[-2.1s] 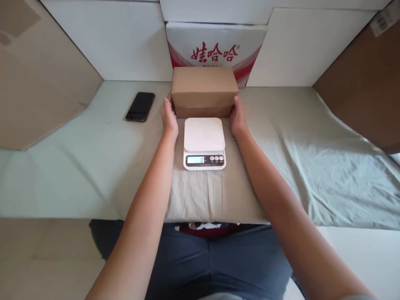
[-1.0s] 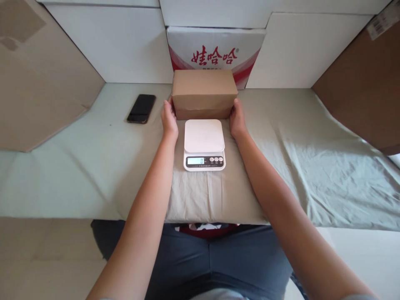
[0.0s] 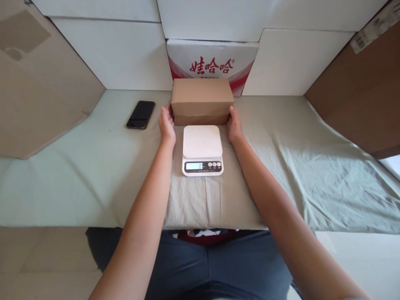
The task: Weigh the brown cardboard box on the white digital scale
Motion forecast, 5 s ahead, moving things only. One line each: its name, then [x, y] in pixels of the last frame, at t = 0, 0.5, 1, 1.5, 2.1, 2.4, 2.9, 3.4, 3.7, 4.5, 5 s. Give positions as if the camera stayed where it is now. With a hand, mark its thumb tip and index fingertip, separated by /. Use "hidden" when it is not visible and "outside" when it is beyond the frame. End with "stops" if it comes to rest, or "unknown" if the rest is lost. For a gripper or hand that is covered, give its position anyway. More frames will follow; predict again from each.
brown cardboard box: [202, 101] [202, 101] [201, 99] [202, 100] [206, 115] [205, 119] [205, 122] stops
left hand: [159, 107]/[170, 102] [159, 106]/[171, 101] [158, 106]/[171, 102] [165, 99]/[177, 100] [155, 141]/[170, 124] [155, 141]/[169, 126] [154, 144]/[170, 129] [156, 143]/[169, 130] [156, 143]/[169, 129] [141, 133]/[154, 122] [142, 130]/[159, 120]
right hand: [230, 107]/[225, 100] [230, 106]/[225, 101] [229, 108]/[222, 104] [232, 104]/[221, 99] [241, 137]/[239, 116] [238, 141]/[236, 120] [237, 142]/[236, 122] [237, 142]/[235, 123] [236, 142]/[236, 121] [253, 133]/[248, 123] [250, 131]/[245, 124]

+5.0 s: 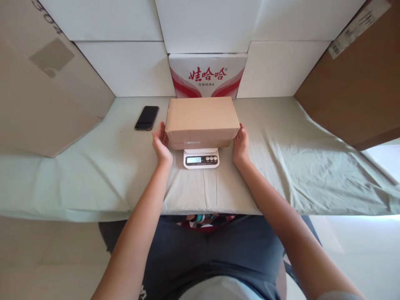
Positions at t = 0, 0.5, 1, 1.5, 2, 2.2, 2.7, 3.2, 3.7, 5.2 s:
brown cardboard box: [202, 122] [202, 122] [202, 122] [202, 122] [202, 122] [202, 122] [202, 122] [202, 122] [202, 123] [201, 104]
left hand: [149, 130]/[163, 122] [152, 130]/[168, 123] [147, 131]/[168, 123] [147, 130]/[169, 123] [148, 130]/[170, 122] [148, 130]/[170, 122] [147, 132]/[170, 124] [153, 132]/[169, 125] [154, 137]/[168, 127] [164, 105]/[182, 105]
right hand: [242, 129]/[238, 123] [242, 129]/[237, 123] [241, 129]/[233, 124] [239, 129]/[231, 126] [239, 129]/[232, 124] [240, 128]/[233, 123] [243, 128]/[235, 121] [242, 129]/[235, 118] [241, 130]/[230, 118] [227, 105]/[221, 101]

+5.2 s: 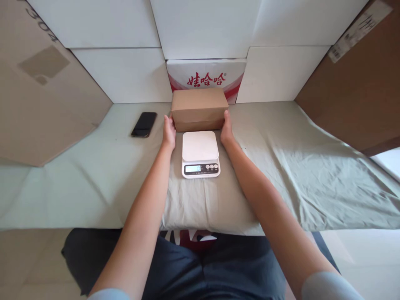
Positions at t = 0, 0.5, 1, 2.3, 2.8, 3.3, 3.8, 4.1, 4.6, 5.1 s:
brown cardboard box: [199, 109] [200, 110] [199, 110] [200, 130] stops
left hand: [161, 111]/[180, 110] [163, 112]/[178, 111] [163, 113]/[177, 112] [153, 154]/[173, 142] [155, 150]/[174, 140] [154, 150]/[173, 137] [153, 150]/[170, 136] [149, 150]/[166, 136] stops
right hand: [227, 110]/[220, 105] [228, 111]/[221, 107] [227, 113]/[216, 109] [229, 151]/[230, 130] [229, 152]/[230, 131] [229, 152]/[230, 132] [231, 151]/[232, 130] [237, 148]/[242, 127] [241, 145]/[242, 127] [241, 145]/[241, 127]

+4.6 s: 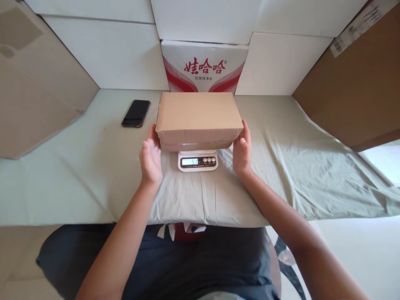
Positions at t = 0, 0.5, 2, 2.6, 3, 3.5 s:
brown cardboard box: [199, 122] [199, 122] [199, 122] [199, 121] [199, 122] [204, 95]
left hand: [141, 140]/[161, 125] [143, 140]/[162, 126] [146, 141]/[164, 127] [151, 142]/[166, 124] [153, 140]/[169, 125] [145, 107]/[172, 96]
right hand: [240, 139]/[242, 120] [241, 138]/[240, 120] [241, 139]/[237, 119] [241, 138]/[231, 118] [239, 138]/[228, 122] [246, 115]/[235, 96]

